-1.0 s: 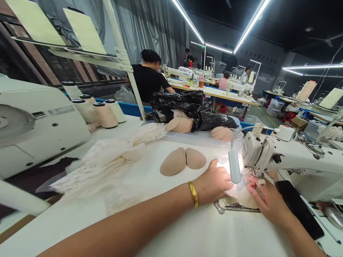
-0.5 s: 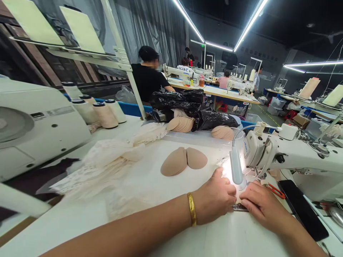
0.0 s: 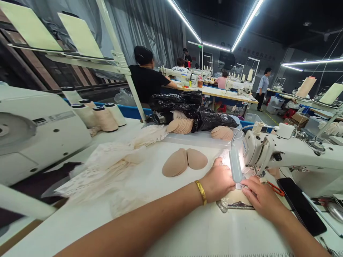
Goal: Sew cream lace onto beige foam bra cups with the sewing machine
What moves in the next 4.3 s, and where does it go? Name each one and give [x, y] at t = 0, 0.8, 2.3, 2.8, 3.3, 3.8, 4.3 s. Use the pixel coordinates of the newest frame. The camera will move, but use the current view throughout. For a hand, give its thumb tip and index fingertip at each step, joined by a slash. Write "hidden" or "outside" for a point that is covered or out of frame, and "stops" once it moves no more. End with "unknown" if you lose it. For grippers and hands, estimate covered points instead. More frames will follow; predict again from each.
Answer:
lace-covered bra cup: [229, 170] [225, 161] stops
cream lace piece with mesh: [129, 196] [143, 220] [205, 226] [211, 222] [203, 229] [204, 174] [225, 195]
beige foam bra cup: [175, 163] [175, 163] [181, 162] [186, 193] [200, 200] [201, 178] [226, 189]
left hand: [234, 184]/[231, 186] [104, 231]/[101, 238] [180, 168]/[181, 168] [176, 181]/[176, 174] [204, 214]/[205, 197] [188, 183]/[184, 194] [217, 198]/[217, 204]
right hand: [245, 189]/[240, 188] [248, 197]/[245, 192] [208, 197]/[208, 204] [213, 186]/[212, 192] [209, 201]/[206, 200] [227, 196]/[215, 199] [242, 196]/[231, 203]

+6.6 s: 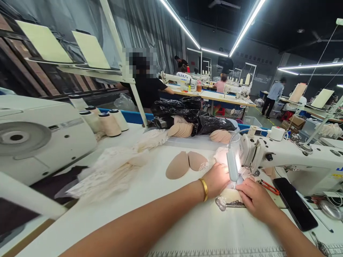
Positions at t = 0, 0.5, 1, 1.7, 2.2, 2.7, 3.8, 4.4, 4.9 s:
cream lace piece with mesh: [227, 176] [213, 207] [209, 218] [213, 212] [228, 231] [234, 220] [238, 208] [234, 202] [239, 194]
beige foam bra cup: [228, 176] [218, 209] [217, 221] [223, 219] [233, 198] [236, 192] [241, 195] [234, 194] [238, 191]
left hand: [228, 180]/[228, 182] [216, 226]/[223, 227] [208, 194]/[211, 198] [218, 195]/[220, 199] [224, 238]/[220, 250] [225, 213]/[223, 216] [225, 197]/[225, 200] [223, 191]/[224, 196] unknown
right hand: [243, 192]/[235, 193] [225, 211]/[230, 188] [228, 239]/[233, 209] [231, 232]/[240, 200] [242, 201]/[236, 210] unknown

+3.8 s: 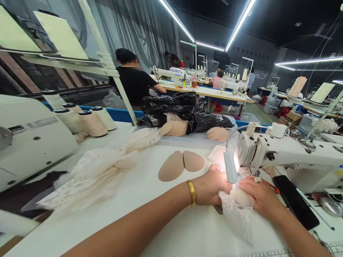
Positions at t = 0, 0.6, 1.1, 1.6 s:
cream lace piece with mesh: [237, 209] [233, 204] [238, 195] [238, 191]
beige foam bra cup: [240, 196] [233, 195] [237, 191] [237, 187]
left hand: [224, 199]/[223, 202] [221, 192]/[222, 198] unknown
right hand: [248, 191]/[237, 190] [245, 202]/[237, 210] [251, 188]/[243, 187] [253, 188]/[242, 183]

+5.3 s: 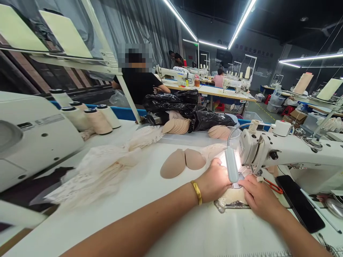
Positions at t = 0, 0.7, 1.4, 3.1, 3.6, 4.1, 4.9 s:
orange thread snips: [273, 186] [273, 186] [273, 186] [273, 186] [266, 183] [221, 232] [278, 202]
cream lace piece with mesh: [230, 178] [225, 193] [229, 177] outside hidden hidden hidden
beige foam bra cup: [230, 178] [229, 187] [231, 177] outside hidden hidden hidden
cream lace piece with mesh: hidden hidden hidden hidden outside outside [205, 218]
right hand: [247, 189]/[239, 189] [247, 188]/[240, 190] [248, 188]/[240, 189] outside [267, 184]/[266, 185] [223, 241]/[224, 238] [241, 224]/[236, 215]

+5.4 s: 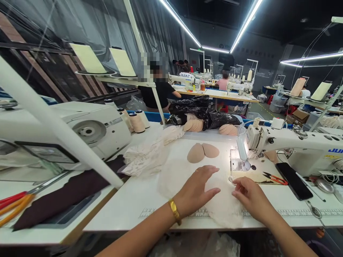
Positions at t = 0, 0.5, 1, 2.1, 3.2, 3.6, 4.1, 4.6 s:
cream lace piece with mesh: [224, 200] [224, 190] [222, 186] [232, 193] [230, 173] [236, 173] [225, 171] [226, 172]
beige foam bra cup: [196, 153] [196, 153] [195, 150] [224, 185] [230, 172] [237, 170] stops
left hand: [217, 187]/[220, 171] [221, 161]/[220, 161] [217, 153]/[216, 148] [219, 189]/[223, 185] [221, 176]/[222, 180] [232, 175]/[229, 179] [232, 172]/[230, 180] [236, 174]/[233, 182]
right hand: [235, 190]/[233, 185] [235, 173]/[238, 180] [235, 173]/[236, 176] [238, 174]/[236, 174] [239, 178]/[238, 185] [246, 174]/[243, 181] [246, 172]/[243, 179] [246, 174]/[240, 177]

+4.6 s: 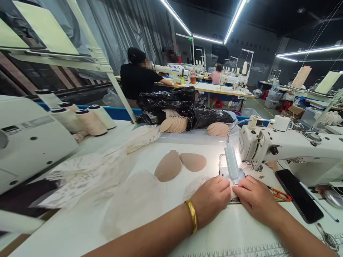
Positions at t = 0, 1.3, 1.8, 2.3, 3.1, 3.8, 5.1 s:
cream lace piece with mesh: [214, 188] [226, 171] [230, 184] [211, 219] [219, 219] [239, 241] [237, 219]
beige foam bra cup: [230, 189] [228, 171] [231, 184] [220, 226] [230, 221] [240, 244] [240, 197]
right hand: [241, 190]/[233, 194] [243, 185]/[237, 186] [235, 189]/[233, 181] [236, 225]/[231, 201] [236, 221]/[246, 189] [242, 217]/[238, 205] [248, 186]/[236, 189]

